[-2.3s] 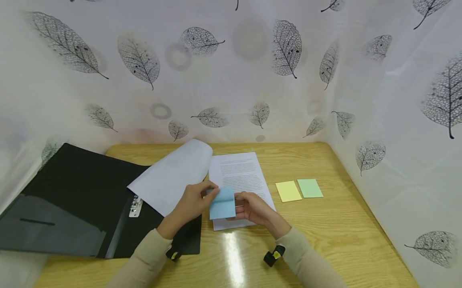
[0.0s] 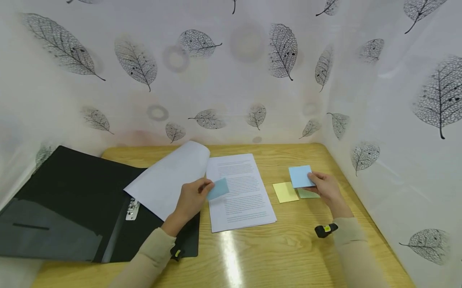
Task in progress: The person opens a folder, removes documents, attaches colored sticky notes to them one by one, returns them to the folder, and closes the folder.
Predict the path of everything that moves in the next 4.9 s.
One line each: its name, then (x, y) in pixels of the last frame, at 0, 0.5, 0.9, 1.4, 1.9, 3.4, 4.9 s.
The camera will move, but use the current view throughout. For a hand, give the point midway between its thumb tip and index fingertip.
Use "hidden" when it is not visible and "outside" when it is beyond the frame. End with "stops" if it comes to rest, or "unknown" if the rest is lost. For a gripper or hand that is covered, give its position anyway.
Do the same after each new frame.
blue sticky note pad: (302, 177) (325, 184) stops
single blue sticky note: (218, 189) (218, 188) (219, 188) (221, 187) (226, 184) (229, 201) (235, 197)
left hand: (214, 186) (214, 187) (215, 186) (217, 186) (221, 183) (222, 190) (233, 194)
right hand: (309, 173) (334, 183) (337, 183) (332, 177) (270, 182) (234, 190) (241, 189)

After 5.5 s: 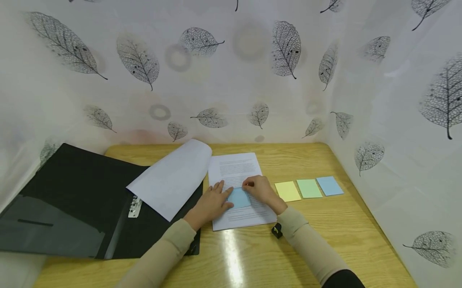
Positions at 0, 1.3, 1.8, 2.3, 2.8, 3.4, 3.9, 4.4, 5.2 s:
left hand: (232, 197) (229, 198) (229, 198) (230, 198) (229, 198) (205, 184) (132, 193) (131, 189) (153, 175)
right hand: (242, 188) (244, 194) (240, 197) stops

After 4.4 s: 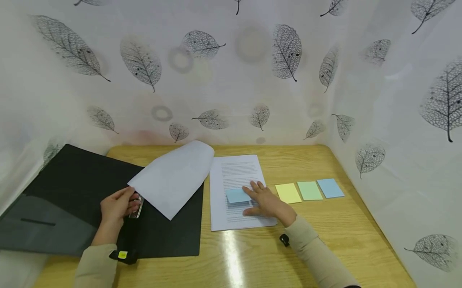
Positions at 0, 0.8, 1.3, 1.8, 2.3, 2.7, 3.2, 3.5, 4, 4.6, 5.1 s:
single blue sticky note: (238, 196) (238, 197) (237, 200) (248, 208) hidden hidden hidden hidden hidden hidden hidden
left hand: (132, 189) (154, 176) (194, 180) (238, 199) (238, 200) (212, 191) stops

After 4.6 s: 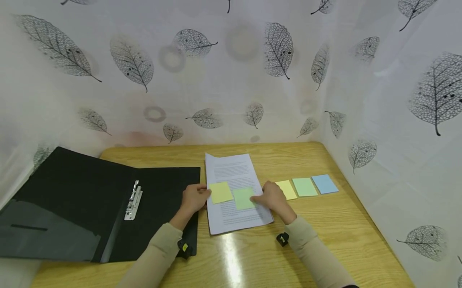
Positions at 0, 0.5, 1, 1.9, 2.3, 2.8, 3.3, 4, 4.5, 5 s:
stack of white printed documents: (235, 190) (235, 188) (233, 186) (232, 188) (232, 188) (232, 189) (231, 189) (231, 189) (240, 176) (230, 184)
black clip folder: (107, 213) (107, 213) (107, 213) (107, 213) (107, 213) (107, 213) (107, 213) (108, 212) (129, 204) (158, 197)
left hand: (208, 188) (207, 189) (205, 189) (201, 186) (172, 191) (120, 220) (58, 246) (48, 239) (79, 231) (115, 223)
right hand: (256, 200) (258, 194) (257, 196) (251, 190) (251, 190) (251, 190) (250, 190) (250, 190) (260, 181) (249, 186)

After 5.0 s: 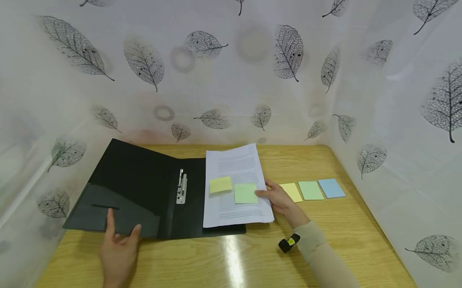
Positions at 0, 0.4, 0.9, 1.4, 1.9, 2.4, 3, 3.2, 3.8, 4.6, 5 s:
stack of white printed documents: (235, 185) (229, 187) (221, 187) stops
black clip folder: (165, 194) (174, 193) stops
left hand: (123, 219) (135, 216) (135, 215) (137, 214) (93, 220) (154, 185) (183, 167) stops
right hand: (255, 187) (249, 188) (241, 188) stops

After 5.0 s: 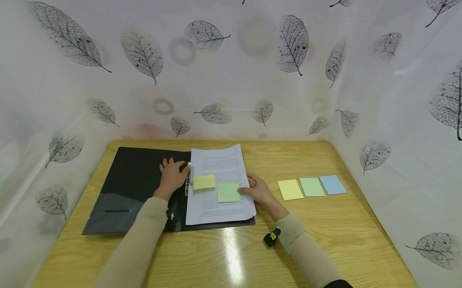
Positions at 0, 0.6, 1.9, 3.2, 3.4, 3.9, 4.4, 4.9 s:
black clip folder: (175, 190) (175, 190) (175, 190) (175, 190) (175, 190) (176, 190) (178, 186) (186, 186)
left hand: (185, 164) (186, 172) (188, 191) (168, 189) (127, 190) (91, 208) (104, 183) (167, 172)

